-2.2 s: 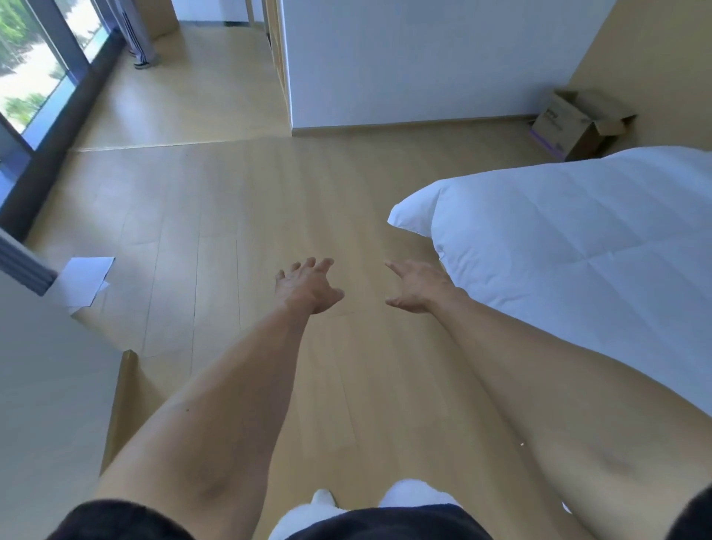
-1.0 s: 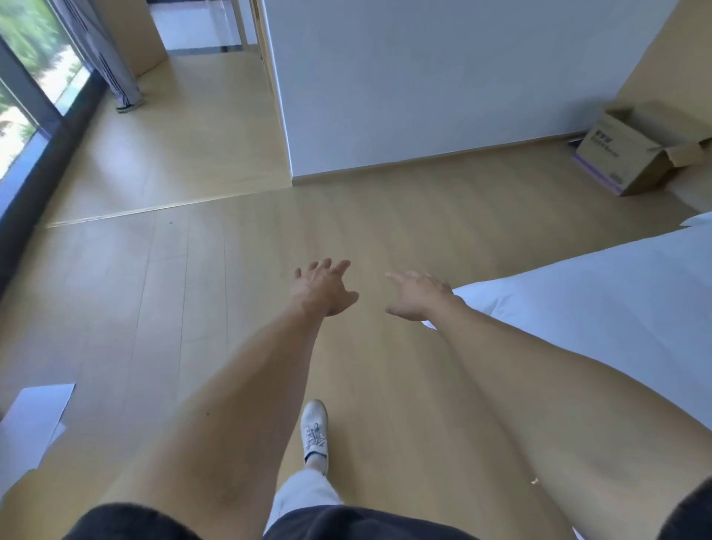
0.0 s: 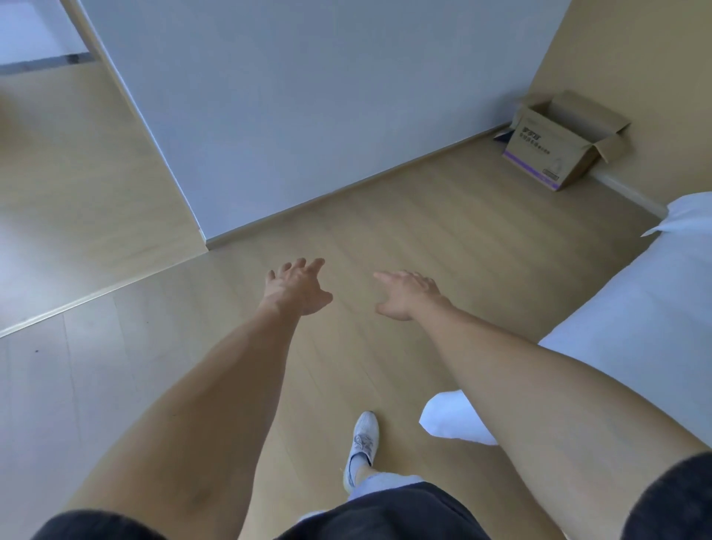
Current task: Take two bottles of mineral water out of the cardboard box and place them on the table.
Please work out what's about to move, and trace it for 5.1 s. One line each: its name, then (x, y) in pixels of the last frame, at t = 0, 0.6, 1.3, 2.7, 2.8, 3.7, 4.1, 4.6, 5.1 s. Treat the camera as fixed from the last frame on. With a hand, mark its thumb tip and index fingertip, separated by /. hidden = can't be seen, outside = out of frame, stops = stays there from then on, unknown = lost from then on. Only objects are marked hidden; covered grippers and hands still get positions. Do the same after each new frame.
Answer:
left hand: (328, 293)/(321, 257) (380, 187)/(377, 168) (428, 116)/(434, 104) (531, 53)/(540, 52) (535, 52)/(544, 52) (585, 48)/(588, 49) (600, 55)/(603, 56) (599, 67)/(604, 69) (575, 105)/(579, 105)
right hand: (374, 305)/(378, 273) (412, 206)/(420, 190) (450, 128)/(465, 120) (545, 60)/(559, 57) (550, 56)/(564, 54) (593, 60)/(600, 63) (611, 66)/(619, 68) (604, 80)/(611, 82) (588, 117)/(593, 118)

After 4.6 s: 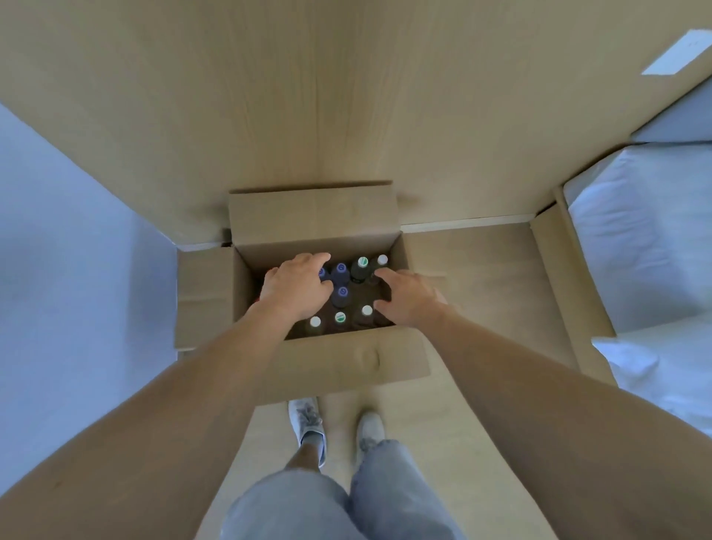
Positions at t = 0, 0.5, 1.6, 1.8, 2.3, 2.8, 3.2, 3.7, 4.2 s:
clear water bottle with white cap and red-white label: (316, 326) (316, 326) (318, 323) (317, 324) (320, 312) (324, 266) (323, 240) (334, 224) (365, 188)
clear water bottle with white cap and red-white label: (365, 315) (365, 315) (361, 314) (361, 314) (359, 307) (359, 268) (361, 245) (384, 240) (413, 220)
left hand: (327, 277)/(328, 248) (312, 282)/(313, 261) (308, 335)/(321, 314) (308, 335)/(320, 317) (316, 325)/(320, 312) (322, 273)/(330, 262) (331, 220)/(335, 228) (342, 202)/(346, 215) (388, 177)/(363, 174)
right hand: (374, 300)/(378, 269) (363, 286)/(360, 264) (369, 323)/(352, 306) (367, 321)/(352, 305) (363, 315)/(351, 301) (370, 271)/(357, 256) (364, 228)/(352, 224) (390, 187)/(376, 214) (412, 188)/(400, 198)

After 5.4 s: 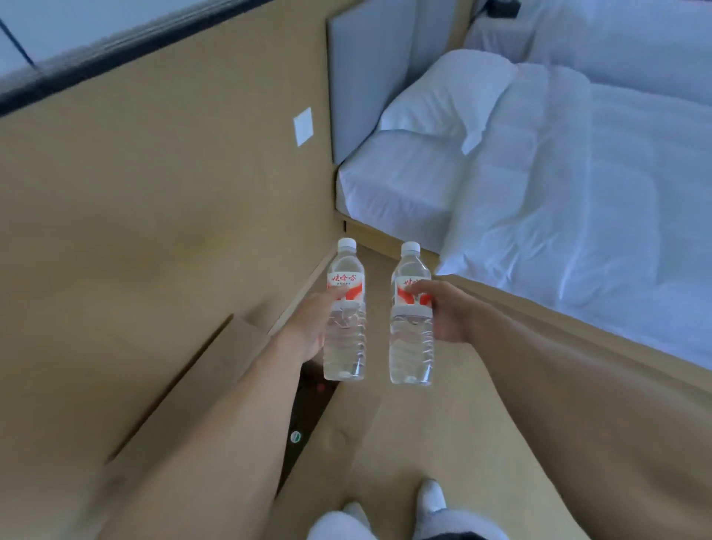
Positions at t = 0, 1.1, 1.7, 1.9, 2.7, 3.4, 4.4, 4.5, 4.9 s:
clear water bottle with white cap and red-white label: (345, 313) outside outside outside outside outside outside outside outside
clear water bottle with white cap and red-white label: (411, 316) outside outside outside outside outside outside outside outside
left hand: (353, 289)/(362, 300) outside outside outside outside outside outside outside outside
right hand: (402, 295)/(396, 295) outside outside outside outside outside outside outside outside

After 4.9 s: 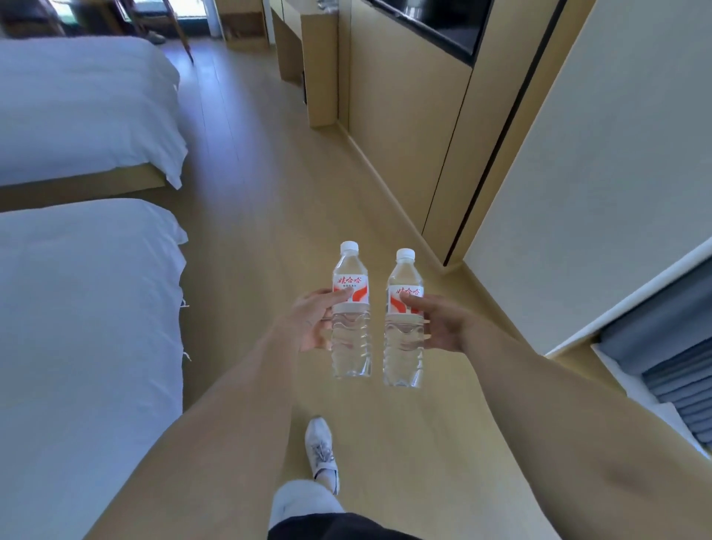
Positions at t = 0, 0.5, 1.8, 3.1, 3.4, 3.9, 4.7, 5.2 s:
clear water bottle with white cap and red-white label: (350, 312) (301, 199) (261, 95) (240, 34) (239, 28) (235, 13) outside outside
clear water bottle with white cap and red-white label: (404, 321) (340, 203) (288, 94) (259, 37) (258, 30) (250, 12) (256, 0) outside
left hand: (357, 293)/(352, 300) (303, 182)/(303, 193) (262, 85)/(264, 94) (240, 27)/(241, 33) (239, 21)/(241, 27) (235, 7)/(237, 13) outside outside
right hand: (396, 302)/(394, 307) (331, 186)/(334, 197) (282, 82)/(284, 93) (253, 25)/(255, 38) (252, 18)/(255, 34) (246, 2)/(249, 13) outside/(255, 1) outside

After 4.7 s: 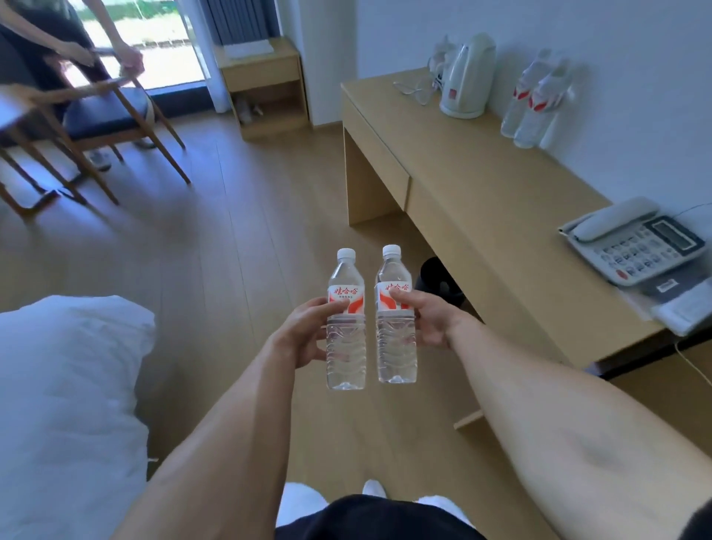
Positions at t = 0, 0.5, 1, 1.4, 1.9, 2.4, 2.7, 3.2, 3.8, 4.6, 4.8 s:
clear water bottle with white cap and red-white label: (346, 322) (392, 216) (462, 170) (504, 151) (531, 153) (531, 155) (530, 146) (547, 143) (558, 133) stops
clear water bottle with white cap and red-white label: (395, 317) (428, 225) (500, 192) (537, 169) (555, 168) (555, 170) (556, 166) (553, 165) (553, 167) (553, 163) (556, 162)
left hand: (351, 307)/(349, 306) (391, 181)/(393, 193) (461, 135)/(464, 136) (493, 130)/(504, 116) (521, 127)/(536, 112) (522, 117)/(546, 103) (540, 96)/(555, 87) (564, 92)/(581, 81) (575, 82)/(589, 69) (577, 80)/(591, 67) (577, 79)/(595, 67)
right hand: (384, 294)/(380, 302) (419, 181)/(417, 194) (485, 143)/(497, 153) (520, 130)/(543, 131) (537, 134)/(562, 127) (538, 132)/(567, 125) (550, 120)/(572, 110) (548, 118)/(575, 109) (550, 121)/(577, 112) (553, 115)/(577, 104) (558, 114)/(581, 105)

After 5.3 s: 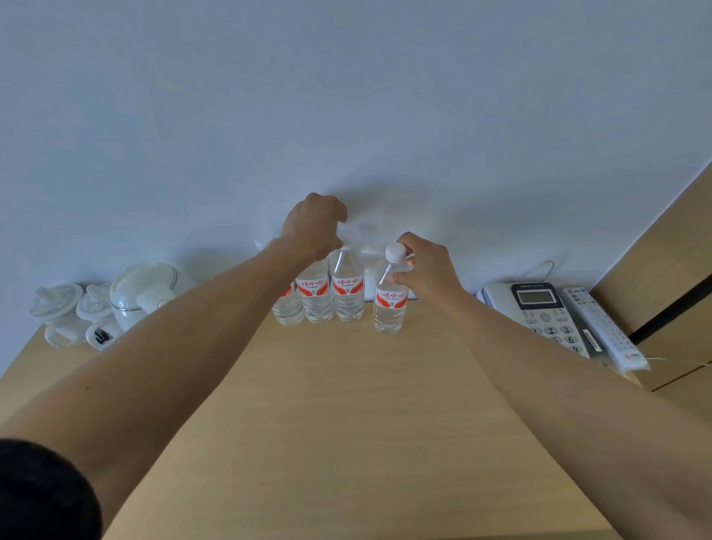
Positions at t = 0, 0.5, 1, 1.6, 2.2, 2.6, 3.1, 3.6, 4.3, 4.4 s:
clear water bottle with white cap and red-white label: (392, 291) (381, 277) (383, 277) (382, 276) (381, 280) (381, 280) (381, 280) (381, 280) hidden hidden
left hand: (339, 242)/(341, 216) (337, 247)/(340, 223) (331, 245)/(339, 219) (324, 255)/(333, 225) (317, 213)/(311, 191) (359, 203)/(350, 181) (459, 266)/(455, 228) outside outside unknown
right hand: (392, 278)/(400, 255) (378, 265)/(385, 236) (383, 265)/(397, 245) (386, 266)/(395, 246) (415, 235)/(412, 223) (452, 214)/(450, 204) (524, 280)/(530, 255) outside unknown

